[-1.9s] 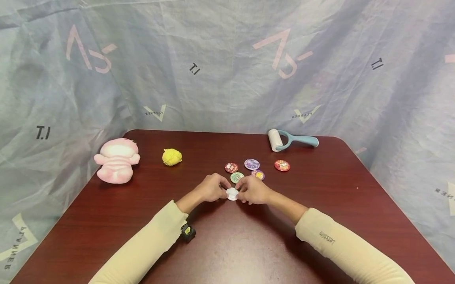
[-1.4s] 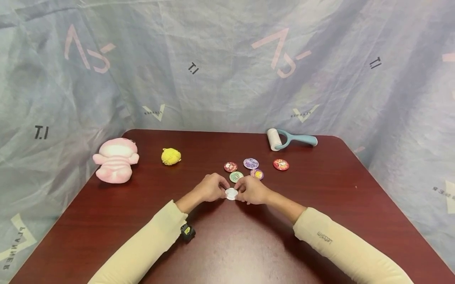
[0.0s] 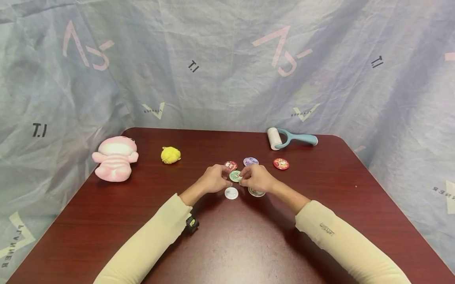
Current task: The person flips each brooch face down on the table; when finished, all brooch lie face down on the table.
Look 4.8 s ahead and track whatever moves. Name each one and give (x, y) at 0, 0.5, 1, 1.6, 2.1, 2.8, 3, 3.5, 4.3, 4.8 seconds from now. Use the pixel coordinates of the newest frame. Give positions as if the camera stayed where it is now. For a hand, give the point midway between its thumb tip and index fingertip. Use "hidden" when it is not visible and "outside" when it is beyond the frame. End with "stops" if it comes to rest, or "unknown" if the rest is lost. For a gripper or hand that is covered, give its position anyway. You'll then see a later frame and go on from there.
left hand: (234, 178) (235, 178) (237, 176) (236, 177) (236, 177) (235, 175) (234, 175) (234, 173) (237, 169) (237, 169)
right hand: (243, 180) (245, 177) (244, 175) (243, 176) (243, 177) (244, 177) (243, 177) (244, 174) (245, 173) (244, 170)

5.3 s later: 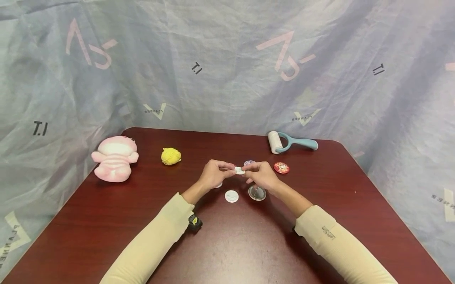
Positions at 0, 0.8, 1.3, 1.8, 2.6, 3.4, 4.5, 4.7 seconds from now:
green brooch with white back: (240, 170) (238, 173) (238, 177) (237, 179) stops
left hand: (238, 170) (237, 172) (237, 176) (237, 179) (236, 181) (235, 182) (231, 169) (230, 168)
right hand: (245, 172) (245, 174) (245, 176) (245, 179) (245, 180) (245, 181) (236, 170) (237, 168)

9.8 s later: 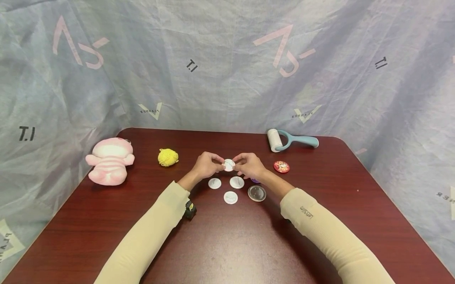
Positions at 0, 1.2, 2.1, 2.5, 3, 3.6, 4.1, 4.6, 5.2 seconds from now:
left hand: (228, 165) (227, 168) (226, 170) (226, 170) (225, 171) (226, 167) (233, 162) (236, 159) (243, 161)
right hand: (235, 165) (235, 168) (234, 170) (234, 170) (234, 171) (238, 167) (248, 163) (257, 163) (260, 164)

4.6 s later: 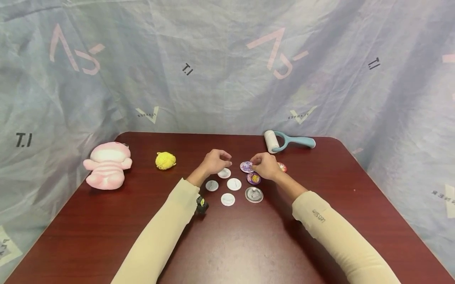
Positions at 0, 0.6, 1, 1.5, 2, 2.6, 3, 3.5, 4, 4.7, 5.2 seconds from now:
lavender patterned brooch with metal back: (247, 166) (247, 166) (247, 166) (248, 166) (248, 165) (248, 165) (254, 170) (259, 178) (263, 182) (268, 183) (270, 183)
left hand: (233, 160) (240, 162) (242, 164) (244, 164) (244, 164) (243, 164) (250, 168) (255, 175) (258, 178) (262, 178) (264, 179)
right hand: (254, 165) (257, 165) (256, 166) (254, 165) (255, 165) (255, 165) (262, 168) (268, 175) (271, 180) (276, 181) (277, 182)

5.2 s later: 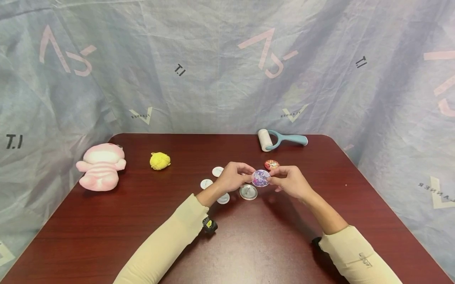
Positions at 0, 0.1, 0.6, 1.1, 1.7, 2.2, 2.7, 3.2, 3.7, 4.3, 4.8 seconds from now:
lavender patterned brooch with metal back: (261, 178) (261, 179) (260, 178) (261, 179) (262, 181) (263, 184) (263, 185) stops
left hand: (257, 176) (257, 176) (257, 176) (258, 178) (260, 181) stops
right hand: (270, 179) (270, 179) (270, 181) (271, 181) (272, 182) (272, 186) stops

